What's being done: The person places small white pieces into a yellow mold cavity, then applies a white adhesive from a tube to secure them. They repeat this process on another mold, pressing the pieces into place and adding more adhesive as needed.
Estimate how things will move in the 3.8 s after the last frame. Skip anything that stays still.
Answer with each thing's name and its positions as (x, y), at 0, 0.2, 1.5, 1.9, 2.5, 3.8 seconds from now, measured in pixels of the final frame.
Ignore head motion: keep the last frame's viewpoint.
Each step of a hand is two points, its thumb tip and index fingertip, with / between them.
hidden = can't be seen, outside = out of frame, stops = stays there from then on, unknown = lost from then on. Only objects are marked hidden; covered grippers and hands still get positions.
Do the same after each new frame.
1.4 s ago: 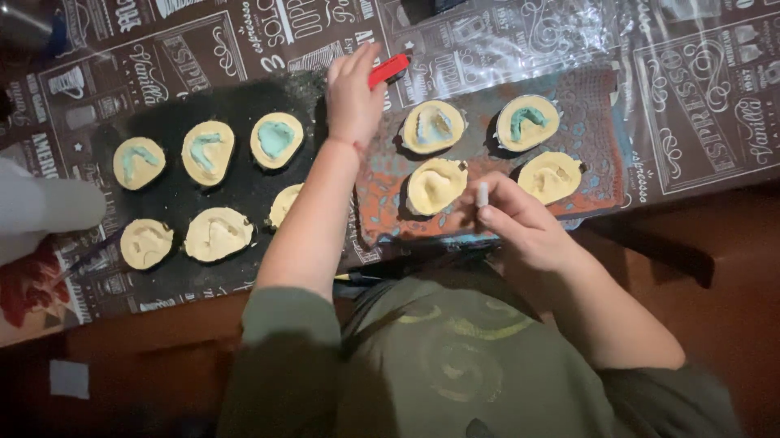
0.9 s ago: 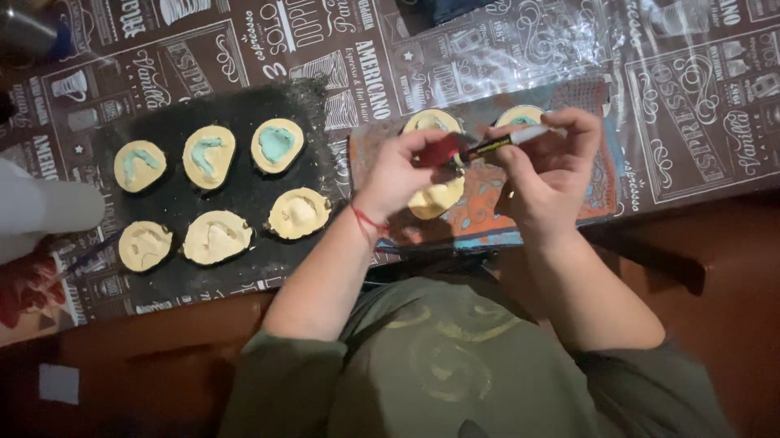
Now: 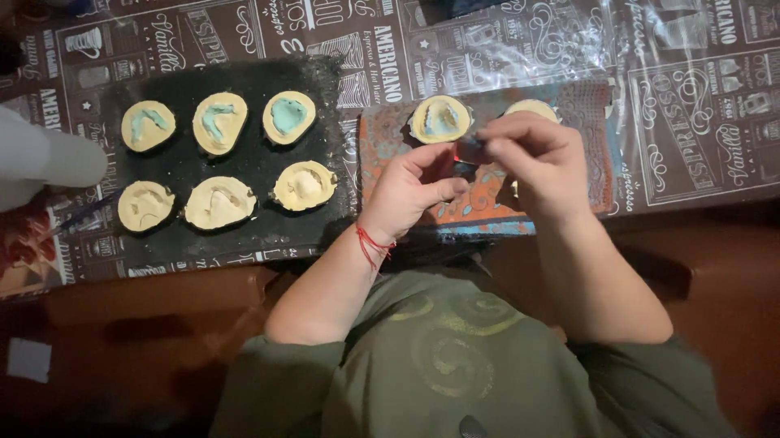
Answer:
black and white adhesive tube: (473, 146) (466, 149) (482, 4) (485, 11) hidden hidden
yellow dental mold: (542, 176) (542, 176) (542, 176) (542, 176) (542, 176) (565, 221)
left hand: (472, 186)/(467, 148) (471, 185)/(465, 148) (406, 254)/(408, 238) (407, 251)/(410, 238) (404, 247)/(409, 254) (576, 260)/(522, 186)
right hand: (491, 140)/(487, 133) (477, 151)/(473, 140) outside outside (547, 74)/(557, 70) (576, 256)/(562, 179)

